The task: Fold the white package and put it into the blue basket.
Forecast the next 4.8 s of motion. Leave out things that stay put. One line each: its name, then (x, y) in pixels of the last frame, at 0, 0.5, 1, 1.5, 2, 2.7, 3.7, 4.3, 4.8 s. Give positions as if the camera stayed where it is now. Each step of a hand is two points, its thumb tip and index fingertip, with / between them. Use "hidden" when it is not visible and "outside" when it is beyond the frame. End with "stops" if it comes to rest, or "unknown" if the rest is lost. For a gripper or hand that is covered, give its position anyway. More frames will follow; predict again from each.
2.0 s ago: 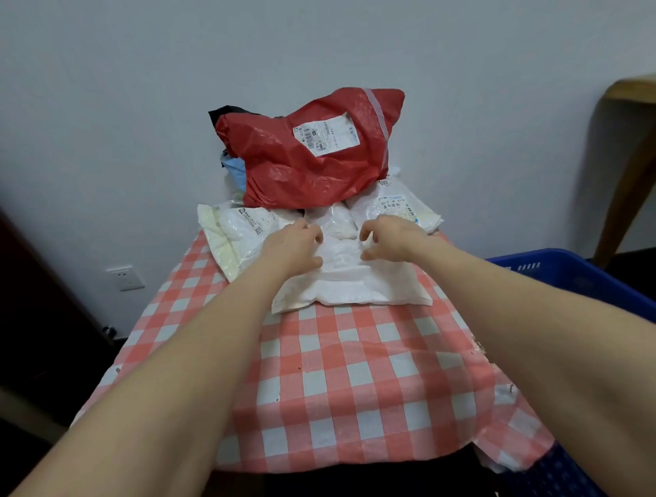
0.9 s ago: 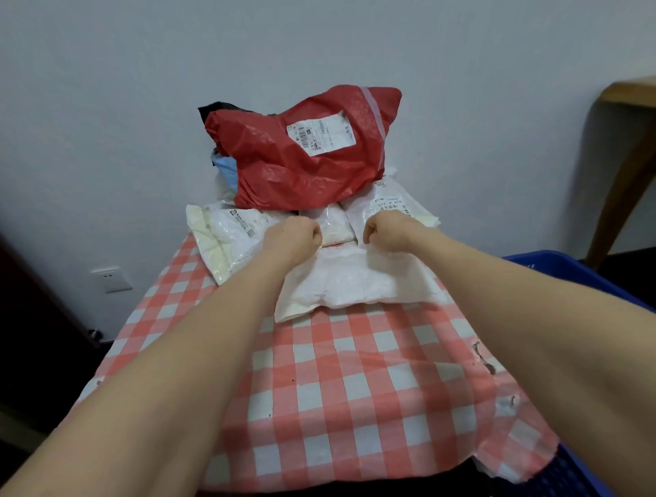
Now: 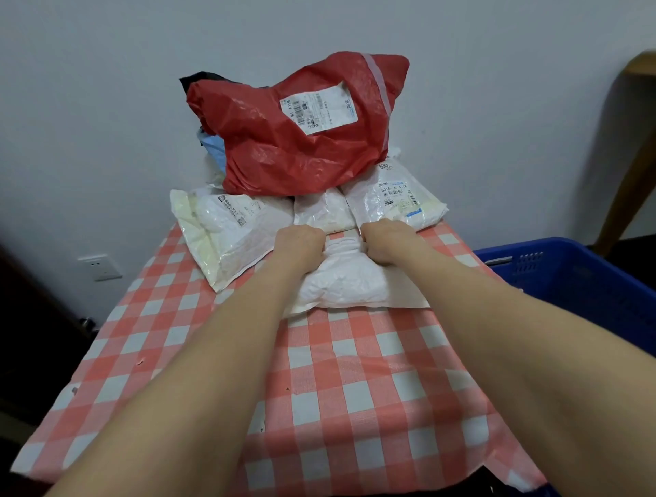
left hand: (321, 244)/(318, 243) (320, 251)/(324, 236) (318, 239)/(328, 238) (317, 259)/(317, 243) (324, 268)/(324, 256) (321, 280)/(325, 267) (318, 285)/(317, 274) (314, 306)/(324, 297) (324, 292)/(326, 262)
right hand: (372, 238)/(370, 233) (369, 243)/(355, 232) (365, 240)/(354, 235) (367, 260)/(365, 248) (372, 264)/(375, 258) (368, 285)/(372, 269) (362, 280)/(374, 266) (381, 305)/(377, 293) (368, 293)/(366, 270)

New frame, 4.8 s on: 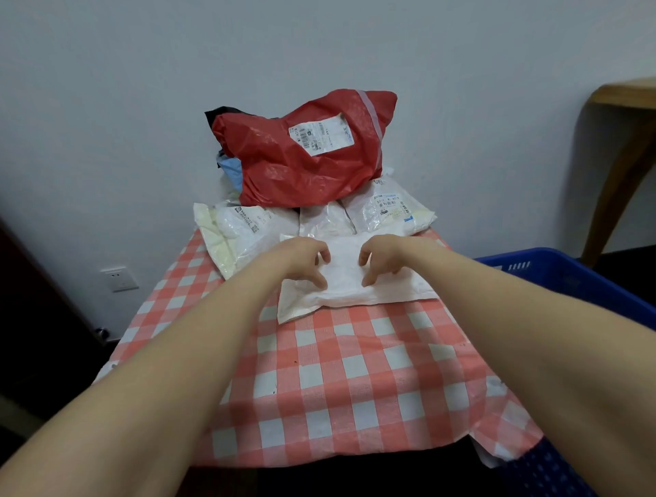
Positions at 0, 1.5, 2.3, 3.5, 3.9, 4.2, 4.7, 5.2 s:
left hand: (325, 285)/(327, 261) (323, 262)/(331, 256) (331, 251)/(322, 260) (320, 240)/(315, 241) (315, 253)/(304, 255) (318, 256)/(309, 250) (339, 260)/(341, 245) (340, 261)/(340, 245)
right hand: (363, 286)/(362, 268) (366, 253)/(359, 253) (355, 245)/(350, 243) (350, 243)/(354, 233) (340, 268)/(346, 252) (342, 263)/(347, 251) stops

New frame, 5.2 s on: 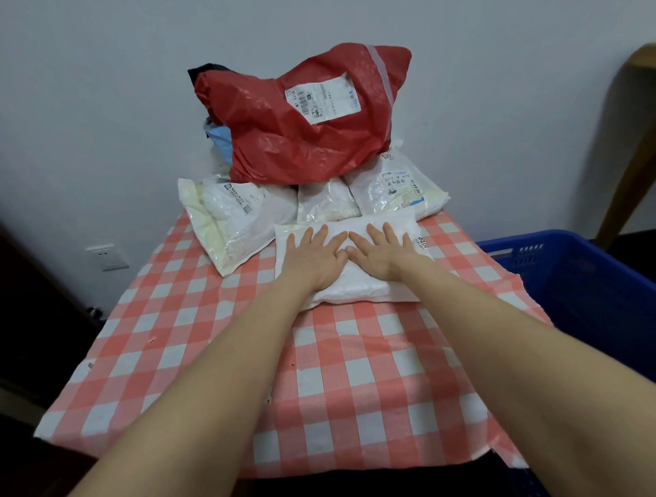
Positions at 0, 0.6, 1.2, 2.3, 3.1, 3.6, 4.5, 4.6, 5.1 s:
left hand: (342, 247)/(344, 229) (332, 235)/(335, 216) (331, 245)/(328, 225) (328, 260)/(324, 238) (366, 237)/(370, 217) (368, 244)/(368, 226) (330, 242)/(329, 222) stops
right hand: (347, 249)/(352, 232) (348, 237)/(348, 218) (343, 246)/(347, 227) (337, 257)/(339, 240) (370, 240)/(385, 216) (370, 244)/(382, 223) (363, 241)/(368, 225) stops

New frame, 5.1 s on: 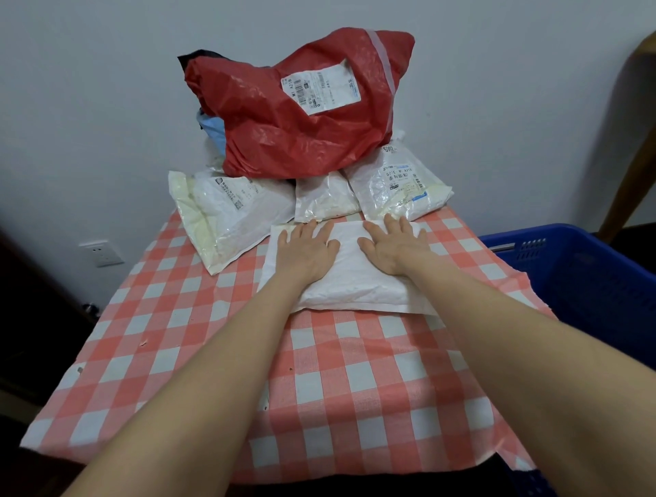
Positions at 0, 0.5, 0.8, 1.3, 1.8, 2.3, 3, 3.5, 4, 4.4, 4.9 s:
left hand: (329, 238)/(327, 218) (329, 238)/(333, 219) (332, 254)/(335, 232) (335, 256)/(334, 236) (282, 246)/(275, 241) (291, 232)/(282, 221) (333, 245)/(328, 227) (328, 239)/(326, 227) (338, 255)/(333, 232) (342, 257)/(331, 234) (338, 238)/(333, 217)
right hand: (361, 237)/(366, 219) (354, 242)/(358, 222) (348, 258)/(353, 234) (348, 258)/(353, 236) (404, 250)/(425, 235) (393, 225)/(414, 209) (341, 246)/(344, 227) (349, 236)/(352, 220) (353, 261)/(359, 237) (351, 262)/(358, 238) (349, 238)/(351, 216)

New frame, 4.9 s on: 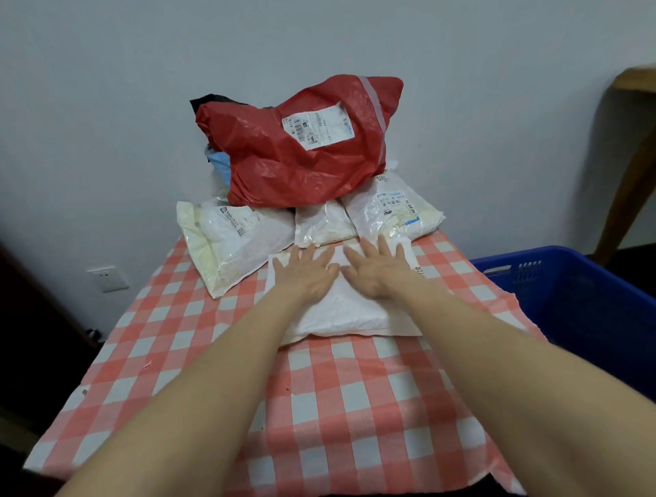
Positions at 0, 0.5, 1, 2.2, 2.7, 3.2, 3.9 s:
white plastic package: (344, 293) (344, 293) (346, 294) (351, 294) (381, 259) (448, 222) (536, 211)
left hand: (334, 262)/(329, 242) (336, 266)/(329, 249) (326, 266)/(321, 243) (295, 262)/(275, 257) (311, 222)/(293, 232) (381, 183)/(363, 195) (476, 204)/(462, 193)
right hand: (344, 262)/(347, 241) (343, 265)/(347, 247) (346, 269)/(350, 244) (397, 265)/(423, 250) (445, 252)/(437, 242) (507, 234)/(524, 239) (525, 238)/(511, 247)

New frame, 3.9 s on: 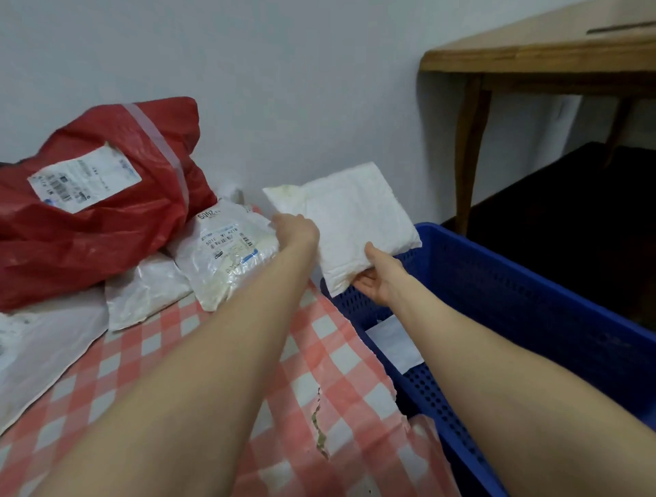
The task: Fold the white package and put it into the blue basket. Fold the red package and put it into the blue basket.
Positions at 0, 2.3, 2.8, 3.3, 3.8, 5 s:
white plastic package: (351, 223) (446, 357) hidden hidden hidden hidden
red plastic package: (87, 210) (87, 210) (87, 210) (77, 206) (102, 208) (174, 319)
left hand: (306, 222)/(293, 211) (374, 275)/(373, 276) (254, 231)/(261, 215) (49, 242)/(54, 221) outside outside
right hand: (361, 245)/(356, 254) (403, 310)/(414, 304) (308, 231)/(316, 217) (129, 223)/(158, 200) (140, 172)/(174, 168) (199, 230)/(216, 220)

